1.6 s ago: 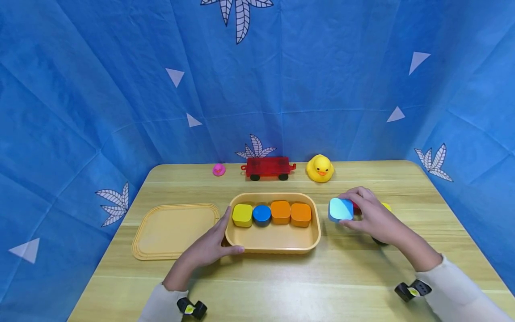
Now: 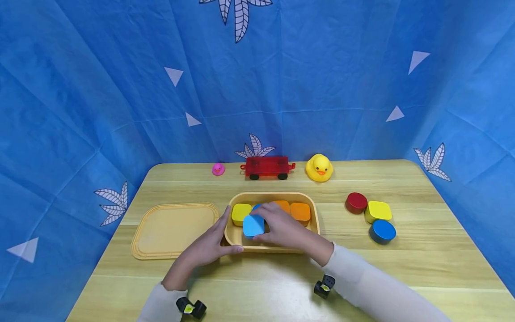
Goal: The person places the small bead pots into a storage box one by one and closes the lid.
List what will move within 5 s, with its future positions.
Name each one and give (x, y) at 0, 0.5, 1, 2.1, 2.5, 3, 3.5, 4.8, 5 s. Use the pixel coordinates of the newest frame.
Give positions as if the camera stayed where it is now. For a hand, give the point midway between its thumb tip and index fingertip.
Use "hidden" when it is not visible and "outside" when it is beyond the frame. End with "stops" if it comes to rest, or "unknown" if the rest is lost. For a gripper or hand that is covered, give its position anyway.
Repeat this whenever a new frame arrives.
light blue square pot: (253, 226) (243, 231) stops
red round pot: (356, 202) (356, 202) (356, 202) (356, 202) (356, 202) (356, 202) (356, 202) (339, 199) (330, 199)
right hand: (252, 226) (243, 232) (244, 232) (270, 223) (290, 218) (325, 204) (349, 197) (336, 197) (328, 196)

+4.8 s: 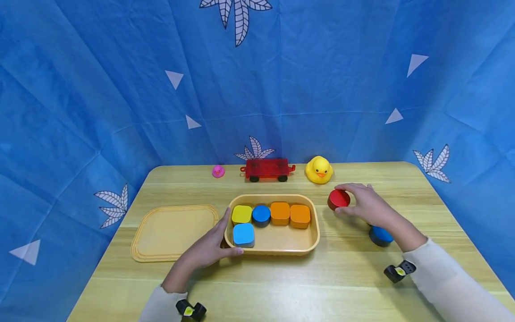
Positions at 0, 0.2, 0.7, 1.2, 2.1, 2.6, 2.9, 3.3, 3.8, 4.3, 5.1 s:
red round pot: (339, 199) (330, 200) (307, 204) (286, 215) (267, 229) (265, 231) stops
right hand: (336, 198) (328, 198) (305, 204) (284, 215) (265, 230) (262, 232) (262, 232) (264, 231) (275, 228) (293, 221) (334, 213)

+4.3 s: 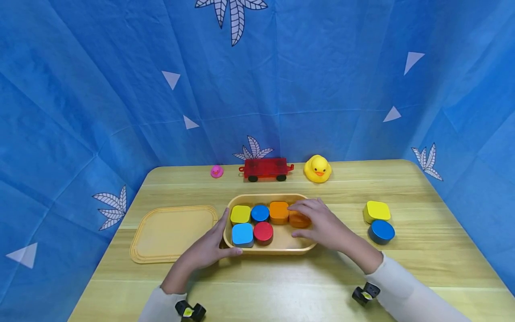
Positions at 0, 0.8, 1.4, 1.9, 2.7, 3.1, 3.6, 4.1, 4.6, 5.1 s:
yellow square pot: (377, 211) (377, 211) (377, 211) (374, 210) (371, 208) (358, 206) (332, 208) (303, 216) (286, 225) (282, 228)
right hand: (291, 221) (333, 213) (361, 206) (365, 206) (364, 203) (351, 202) (325, 205) (296, 215) (279, 225) (276, 229)

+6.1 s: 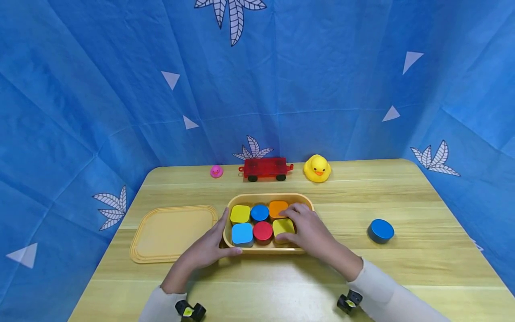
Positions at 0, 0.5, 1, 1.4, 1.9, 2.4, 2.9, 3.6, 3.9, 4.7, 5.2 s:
blue round pot: (381, 231) (381, 231) (381, 231) (381, 231) (381, 231) (381, 230) (372, 226) (344, 218) (329, 216) (305, 223) (302, 227)
right hand: (279, 226) (296, 219) (322, 216) (346, 215) (367, 218) (373, 227) (365, 222) (338, 214) (324, 214) (302, 221) (298, 228)

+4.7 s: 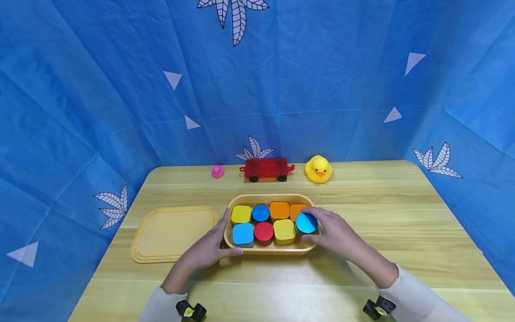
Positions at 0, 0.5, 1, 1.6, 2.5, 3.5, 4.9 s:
blue round pot: (307, 224) (303, 228) (303, 229) (302, 232) stops
right hand: (303, 222) (299, 229) (298, 231) (298, 230) (292, 220) (211, 235) (204, 239)

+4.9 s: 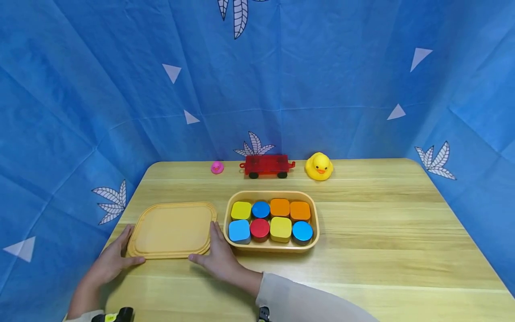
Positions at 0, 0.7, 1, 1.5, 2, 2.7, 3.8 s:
beige box lid: (172, 230) (167, 222) (176, 216) (213, 203) (255, 198) (272, 192) hidden
left hand: (143, 238) (129, 228) (135, 220) (171, 212) (208, 206) (221, 195) unknown
right hand: (204, 236) (201, 232) (212, 225) (254, 212) (298, 207) (329, 196) unknown

